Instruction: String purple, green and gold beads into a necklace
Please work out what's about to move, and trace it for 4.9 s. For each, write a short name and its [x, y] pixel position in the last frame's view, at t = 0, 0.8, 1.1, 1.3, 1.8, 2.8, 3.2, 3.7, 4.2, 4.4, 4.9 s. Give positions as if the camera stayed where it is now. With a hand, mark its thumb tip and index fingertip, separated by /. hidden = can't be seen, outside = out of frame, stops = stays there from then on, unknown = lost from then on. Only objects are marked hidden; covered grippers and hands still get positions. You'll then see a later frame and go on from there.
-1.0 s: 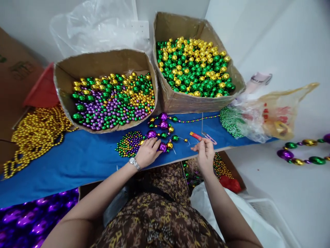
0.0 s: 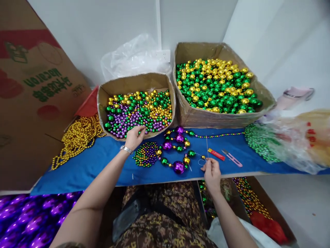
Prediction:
long beading needle: [207, 146] [204, 147] [206, 145] [211, 143] [208, 138] [204, 148] [207, 151] [202, 148] [178, 166] stops
medium gold bead: hidden hidden hidden [154, 121] [149, 126] [152, 130] stops
left hand: [145, 129]/[146, 128] [156, 111]/[155, 108] [157, 116]/[156, 111] [158, 123]/[156, 116] [153, 128]/[151, 122] [90, 184]/[84, 190] [91, 215]/[91, 203] [153, 149]/[157, 141] [156, 149]/[158, 144] [152, 148]/[155, 145] [156, 150]/[157, 146]
right hand: [208, 160]/[206, 159] [206, 160]/[205, 159] [209, 159]/[206, 158] [211, 159]/[208, 158] [212, 155]/[209, 154] [203, 162]/[205, 163] [203, 162]/[204, 162] [210, 166]/[207, 163] [193, 176]/[189, 174] stops

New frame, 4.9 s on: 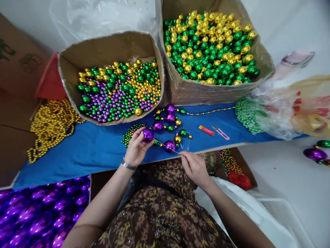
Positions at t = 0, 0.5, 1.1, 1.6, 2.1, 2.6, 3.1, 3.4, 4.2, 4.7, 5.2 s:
long beading needle: [167, 147] [166, 146] [169, 147] [167, 152] [155, 157] [168, 135] [171, 130] [171, 124] [174, 121] [181, 115] [202, 108]
large purple bead: [147, 135] [149, 136] [157, 140] [160, 146] [163, 159] [179, 144] [178, 137] [179, 132] [180, 129] [187, 124] [204, 120]
medium gold bead: [138, 111] [138, 111] [138, 111] [138, 111] [138, 111] [138, 111] [137, 106] [138, 104] hidden hidden hidden
left hand: [143, 133]/[144, 128] [147, 134]/[145, 129] [161, 143]/[155, 132] [160, 149]/[158, 137] [162, 165]/[161, 151] [151, 131]/[153, 127] [138, 109]/[139, 103] [140, 106]/[138, 101] [143, 106]/[143, 103] [146, 99]/[147, 101] [147, 95]/[149, 93]
right hand: [182, 157]/[178, 154] [181, 157]/[177, 153] [178, 155]/[174, 152] [176, 160]/[170, 155] [175, 164]/[170, 162] [186, 151]/[184, 151] [185, 143]/[182, 143] [185, 140]/[183, 140] [186, 136]/[183, 135] [191, 132]/[189, 131] [204, 129]/[202, 127]

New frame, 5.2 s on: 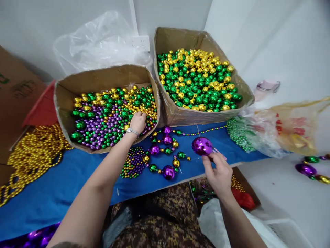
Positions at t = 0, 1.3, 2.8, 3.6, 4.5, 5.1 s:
long beading needle: [199, 134] [210, 114] [203, 109] [188, 132] [173, 147] [176, 142]
large purple bead: [202, 146] [215, 130] [210, 125] [194, 140] [182, 157] [183, 153]
left hand: [143, 118]/[146, 116] [149, 118]/[148, 116] [176, 178]/[180, 171] [177, 175]/[182, 170] [169, 171]/[167, 168] [130, 126]/[130, 125]
right hand: [203, 156]/[201, 154] [220, 144]/[216, 144] [215, 138]/[212, 137] [200, 150]/[196, 149] [189, 165]/[186, 163] [189, 162]/[187, 161]

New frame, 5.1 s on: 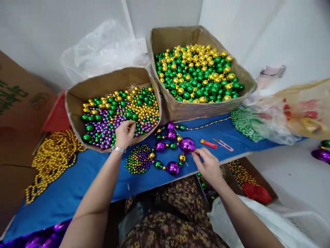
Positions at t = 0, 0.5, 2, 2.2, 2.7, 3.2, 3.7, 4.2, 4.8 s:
purple, green and gold bead necklace: [169, 147] [169, 147] [169, 147] [169, 147] [169, 147] [169, 147] [170, 140] [170, 143] [171, 144]
long beading needle: [179, 136] [180, 135] [176, 140] [183, 147] [189, 147] [194, 146] [202, 137] [211, 126] [221, 111]
large purple bead: [187, 145] [188, 144] [186, 148] [190, 153] [192, 153] [193, 154] [194, 153] [195, 153] [197, 155]
small green bead: hidden hidden [169, 132] [182, 144] hidden hidden hidden hidden hidden
left hand: [134, 124]/[135, 123] [133, 118]/[134, 116] [172, 136]/[170, 129] [183, 144]/[181, 140] [189, 150]/[188, 148] [194, 148]/[193, 142] [198, 157]/[200, 153] [199, 157]/[199, 150] [203, 147]/[203, 134]
right hand: [193, 153]/[191, 153] [194, 152]/[192, 151] [196, 158]/[191, 155] [199, 160]/[196, 158] [200, 156]/[197, 149] [195, 151]/[190, 147] [202, 148]/[197, 146] [206, 144]/[201, 144] [217, 136]/[210, 133]

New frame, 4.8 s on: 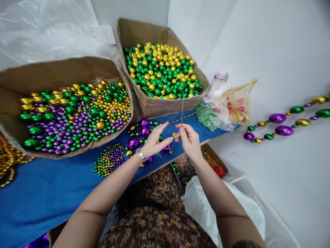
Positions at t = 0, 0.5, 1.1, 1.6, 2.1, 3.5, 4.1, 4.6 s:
long beading needle: [183, 107] [193, 115] [151, 133] [142, 140] [146, 145] [145, 133] [146, 137] [148, 138]
large purple bead: [167, 147] [165, 139] hidden hidden hidden hidden hidden hidden
medium gold bead: [100, 125] [100, 125] [105, 125] [126, 134] [139, 141] [155, 140] [156, 143] [157, 142]
small purple bead: hidden hidden hidden hidden hidden hidden [134, 130] [141, 133]
left hand: [171, 140]/[171, 129] [161, 145]/[158, 148] [112, 127]/[108, 120] [123, 133]/[127, 126] [142, 144]/[139, 133] [119, 120]/[117, 121] [132, 129]/[133, 126] [140, 131]/[137, 128]
right hand: [180, 128]/[176, 127] [180, 127]/[176, 129] [161, 145]/[155, 142] [159, 151]/[154, 148] [159, 151]/[154, 148] [163, 146]/[161, 144] [163, 149]/[159, 148] [164, 149]/[161, 145]

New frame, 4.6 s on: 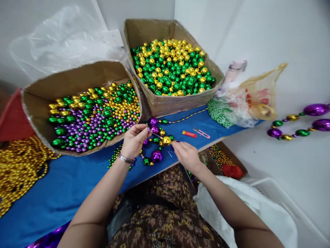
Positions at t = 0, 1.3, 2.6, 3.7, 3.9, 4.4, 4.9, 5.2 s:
purple, green and gold bead necklace: [154, 142] [156, 137] [158, 142] [159, 139] [159, 139] [159, 147] [157, 130] [156, 146]
large purple bead: hidden [181, 137] [165, 149] stops
medium gold bead: [167, 141] hidden [165, 141] [162, 140] [160, 138] [159, 142] [158, 147] [158, 150]
left hand: [149, 129]/[147, 126] [182, 143]/[182, 145] [162, 127]/[161, 130] [159, 122]/[158, 126] [162, 120]/[160, 123] [170, 134]/[167, 137] [162, 131]/[165, 136] [162, 131]/[162, 133]
right hand: [174, 147]/[171, 143] [194, 134]/[191, 132] [200, 111]/[202, 107] [194, 108]/[192, 109] [186, 114]/[182, 116] [155, 122]/[156, 124] [135, 146]/[128, 143] [167, 133]/[164, 130]

